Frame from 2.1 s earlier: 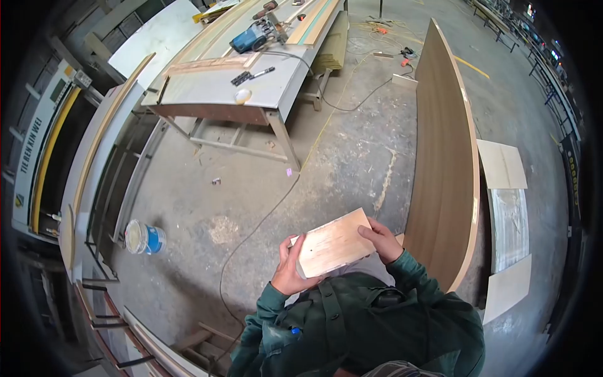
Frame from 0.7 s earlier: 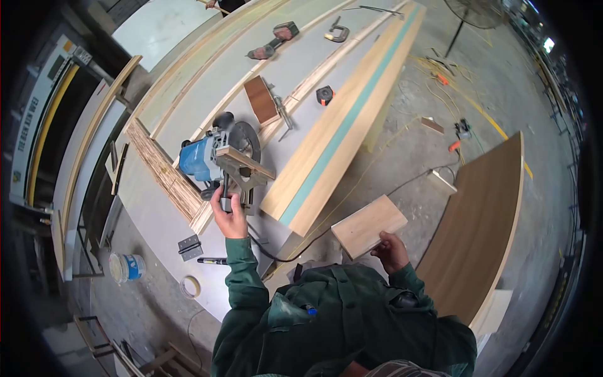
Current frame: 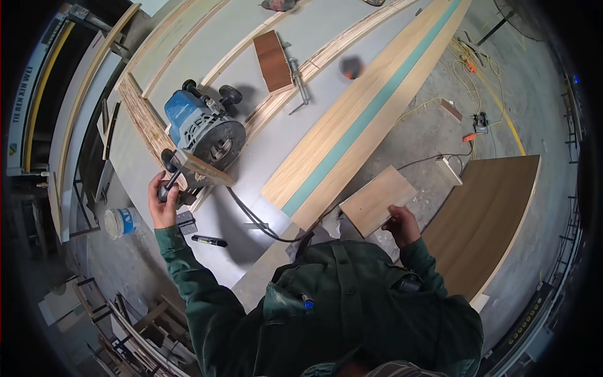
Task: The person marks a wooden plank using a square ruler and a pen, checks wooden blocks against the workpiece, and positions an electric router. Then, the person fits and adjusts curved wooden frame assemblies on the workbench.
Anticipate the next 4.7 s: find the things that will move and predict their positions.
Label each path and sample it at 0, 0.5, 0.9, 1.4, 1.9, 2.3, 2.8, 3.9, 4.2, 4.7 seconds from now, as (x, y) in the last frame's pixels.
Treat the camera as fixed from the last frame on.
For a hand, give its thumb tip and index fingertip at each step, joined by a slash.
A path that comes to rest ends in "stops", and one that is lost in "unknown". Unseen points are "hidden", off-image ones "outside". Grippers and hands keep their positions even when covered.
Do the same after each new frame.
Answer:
light rectangular wooden block: (378, 201) (375, 204) (381, 207) (360, 194) hidden hidden hidden hidden hidden hidden
long wooden plank with green stripe: (367, 111) (367, 111) (397, 83) (372, 96) (354, 104) (360, 112) (383, 87) (344, 152) (346, 149) (366, 100)
left hand: (175, 186)/(164, 173) (312, 228)/(286, 192) (313, 212)/(309, 185) (302, 221)/(298, 182) (296, 219)/(292, 178) (309, 222)/(303, 188) (292, 176)/(274, 164) (286, 177)/(272, 165) (284, 171)/(272, 165) (281, 167)/(271, 168)
right hand: (393, 206)/(390, 205) (389, 210)/(387, 211) (392, 215)/(391, 216) (373, 202)/(368, 196) (341, 184)/(335, 183) (346, 175)/(338, 175) (336, 177)/(333, 173) (332, 180)/(331, 179) (332, 182)/(330, 180) (343, 205)/(341, 191)

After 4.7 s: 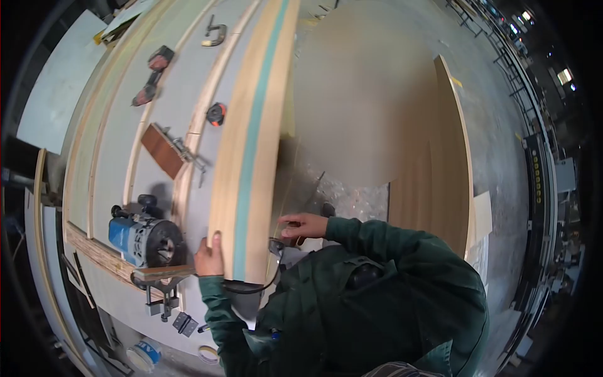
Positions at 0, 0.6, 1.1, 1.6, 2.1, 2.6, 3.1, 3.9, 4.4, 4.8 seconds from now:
long wooden plank with green stripe: (253, 132) (250, 166) stops
left hand: (216, 235)/(212, 240) (329, 248)/(313, 242) (357, 331)/(344, 334) (359, 364)/(350, 367) outside outside outside outside outside outside
right hand: (284, 231)/(278, 220) (388, 204)/(386, 198) (334, 232)/(335, 233) (305, 318)/(305, 317) (268, 374)/(268, 372) outside outside outside outside outside

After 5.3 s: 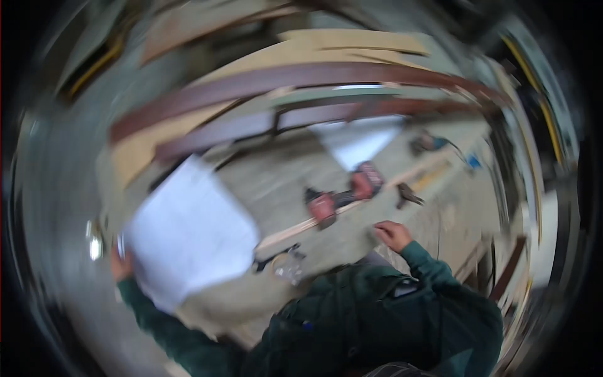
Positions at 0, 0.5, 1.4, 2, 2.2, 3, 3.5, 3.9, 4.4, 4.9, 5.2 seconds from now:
large wooden panel with rounded end: (370, 355) (370, 355) (370, 355) (370, 355) (370, 355) (370, 355) (389, 373) (388, 362) stops
short black strip: (166, 173) (166, 173) (166, 173) (166, 173) (166, 173) (166, 173) (166, 173) (166, 173) (166, 173) (166, 173) (240, 192)
left hand: (127, 251)/(116, 241) (350, 229)/(358, 208) (447, 271)/(449, 270) (452, 289)/(451, 292) (442, 304)/(440, 308) (425, 330)/(420, 338) (411, 360)/(411, 370) (399, 357)/(399, 369) stops
right hand: (377, 232)/(376, 227) (387, 263)/(387, 259) (392, 300)/(387, 301) (381, 324)/(374, 318) (374, 322)/(367, 315) (352, 326)/(349, 323) (377, 303)/(376, 299) (380, 263)/(378, 257) (357, 277)/(354, 273) (273, 235)/(264, 225) (248, 205)/(242, 193)

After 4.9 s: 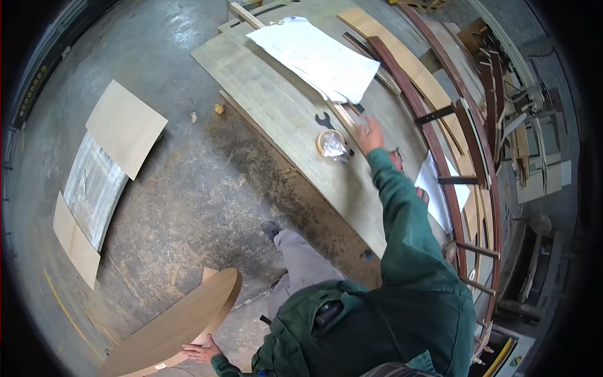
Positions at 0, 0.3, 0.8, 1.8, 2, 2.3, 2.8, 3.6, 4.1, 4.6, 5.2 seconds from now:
large wooden panel with rounded end: (174, 325) (175, 328) (172, 331) hidden hidden hidden (204, 301) (150, 295) (149, 296) (147, 298) (146, 353)
light rectangular wooden block: (209, 273) (209, 273) (209, 273) (209, 273) (209, 273) (209, 273) (209, 273) (209, 273) (211, 279) (226, 303) (265, 366)
short black strip: (357, 108) (360, 105) (391, 118) (186, 257) (199, 257) (197, 266) stops
right hand: (361, 126)/(366, 116) (362, 110)/(368, 104) (434, 129)/(439, 123) (173, 252)/(170, 251) (183, 252)/(179, 248) (209, 274)/(210, 265) (217, 265)/(231, 267) (129, 324)/(124, 311) unknown

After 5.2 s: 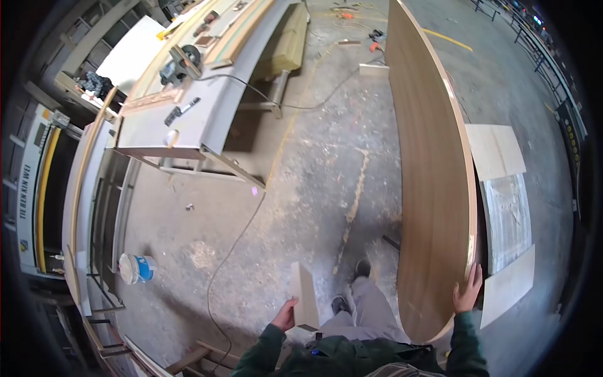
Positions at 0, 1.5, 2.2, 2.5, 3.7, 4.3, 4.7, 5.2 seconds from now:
large wooden panel with rounded end: (435, 179) (368, 13) stops
light rectangular wooden block: (304, 296) (334, 5) outside outside outside outside outside outside
large wooden slat frame: (174, 52) (174, 52) (174, 52) (174, 52) (244, 1) (243, 4) (229, 6) (226, 6)
left hand: (295, 299)/(306, 297) outside outside outside outside outside outside outside
right hand: (460, 286)/(476, 264) outside outside outside outside outside outside outside

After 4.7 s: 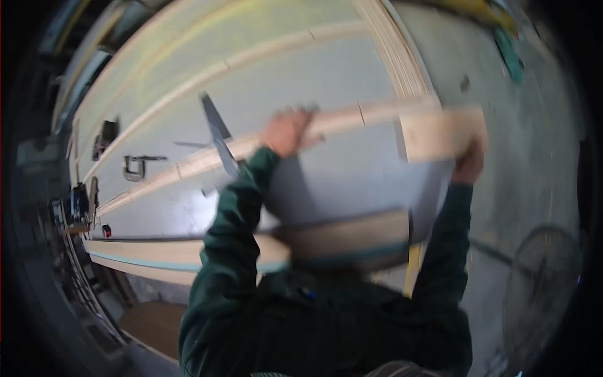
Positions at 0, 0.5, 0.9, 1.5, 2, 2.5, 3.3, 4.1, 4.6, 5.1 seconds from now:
long wooden plank with green stripe: (259, 259) (259, 259) (259, 259) (274, 254) (276, 257) (280, 258) (175, 184) stops
light rectangular wooden block: (443, 134) (453, 220) (443, 223) (438, 223) (422, 226) hidden hidden hidden hidden hidden
large wooden slat frame: (203, 80) (189, 82) stops
black and orange tape measure: (106, 231) (106, 231) (106, 231) (106, 231) (106, 231) (106, 231) (106, 231) (106, 231) (105, 230) (95, 196)
left hand: (318, 138)/(311, 113) (343, 276)/(354, 239) (368, 298)/(382, 287) (310, 275)/(319, 266) (315, 284)/(320, 272) (313, 283)/(318, 274) (320, 288)/(326, 282) (198, 325)/(199, 318) (165, 311)/(167, 307) (187, 314)/(189, 315)
right hand: (477, 142)/(471, 135) (479, 231)/(484, 226) (470, 230)/(475, 225) (468, 219)/(469, 210) (434, 227)/(443, 218) (407, 239)/(409, 225) (368, 237)/(376, 214) (154, 247)/(150, 233) (114, 233)/(101, 227) (98, 199)/(91, 188)

